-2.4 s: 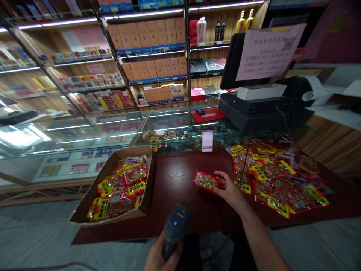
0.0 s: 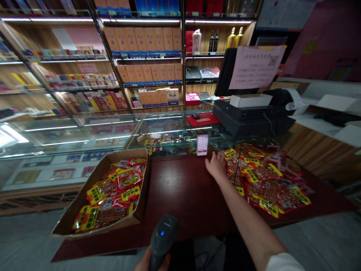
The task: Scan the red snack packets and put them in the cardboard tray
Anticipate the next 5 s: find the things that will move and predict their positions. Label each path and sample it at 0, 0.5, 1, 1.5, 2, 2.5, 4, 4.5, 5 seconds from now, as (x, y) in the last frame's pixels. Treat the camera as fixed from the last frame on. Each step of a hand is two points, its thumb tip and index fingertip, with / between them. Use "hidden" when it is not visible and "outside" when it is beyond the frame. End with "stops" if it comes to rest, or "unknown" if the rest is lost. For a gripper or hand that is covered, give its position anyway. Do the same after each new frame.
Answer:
long yellow-edged snack packet: (228, 158) (220, 168) (215, 170) (212, 171) (197, 182) (195, 185) hidden hidden hidden
small yellow-topped snack packet: hidden hidden hidden hidden (222, 180) (222, 180) (222, 175) (198, 190) (193, 191)
right hand: (206, 160)/(212, 152) (213, 171)/(215, 164) (211, 172)/(218, 161) (210, 170)/(214, 164) (198, 185)/(200, 183) (195, 190)/(195, 190) (223, 180)/(225, 172) (201, 188)/(199, 181) (199, 191)/(193, 183)

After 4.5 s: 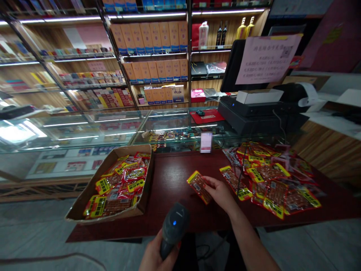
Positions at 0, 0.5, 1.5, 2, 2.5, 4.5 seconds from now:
narrow yellow-ended snack packet: (236, 183) (236, 183) (234, 182) (227, 179) (202, 188) hidden
right hand: (202, 185)/(200, 177) (200, 187)/(194, 179) (221, 175)/(226, 167) (229, 185)/(230, 174) (202, 196)/(202, 181) (215, 183)/(216, 175)

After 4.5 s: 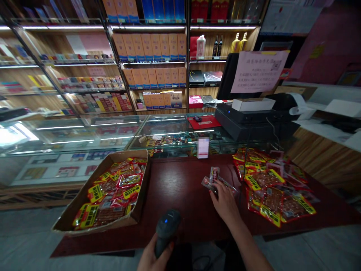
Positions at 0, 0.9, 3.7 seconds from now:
black handheld barcode scanner: (167, 229) (168, 210) hidden
clear snack stick packet: (210, 185) (211, 184) (110, 190)
clear snack stick packet: (214, 175) (214, 175) (197, 205)
left hand: (173, 233)/(170, 235) (176, 221)/(173, 221) unknown
right hand: (212, 189)/(212, 181) (219, 187)/(218, 185) (207, 207)/(208, 195)

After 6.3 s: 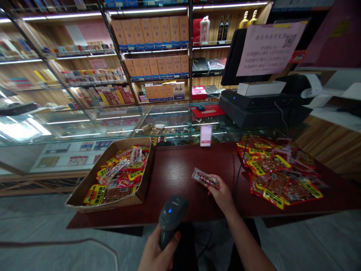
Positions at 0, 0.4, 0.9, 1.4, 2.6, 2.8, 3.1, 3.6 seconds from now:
black handheld barcode scanner: (172, 216) (173, 214) hidden hidden (184, 201) (184, 199) (184, 200) (176, 207)

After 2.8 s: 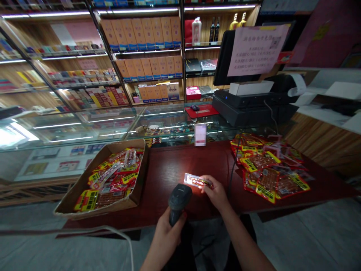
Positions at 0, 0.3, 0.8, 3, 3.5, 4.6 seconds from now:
black handheld barcode scanner: (179, 200) (179, 201) (171, 208) (177, 192) (175, 193) (170, 202)
clear snack stick packet: (197, 181) (197, 182) (198, 181) (105, 167) stops
yellow-labelled spicy strip packet: hidden hidden hidden (247, 189) (240, 193) (196, 180)
left hand: (187, 212)/(183, 216) (187, 212)/(184, 216) (179, 223)/(175, 223) (186, 203)/(182, 207) (184, 203)/(180, 207) (177, 215)/(175, 215)
right hand: (203, 186)/(200, 180) (203, 186)/(200, 180) (203, 187)/(199, 179) (230, 165)/(223, 161) (240, 192)/(252, 174) (200, 184)/(198, 173)

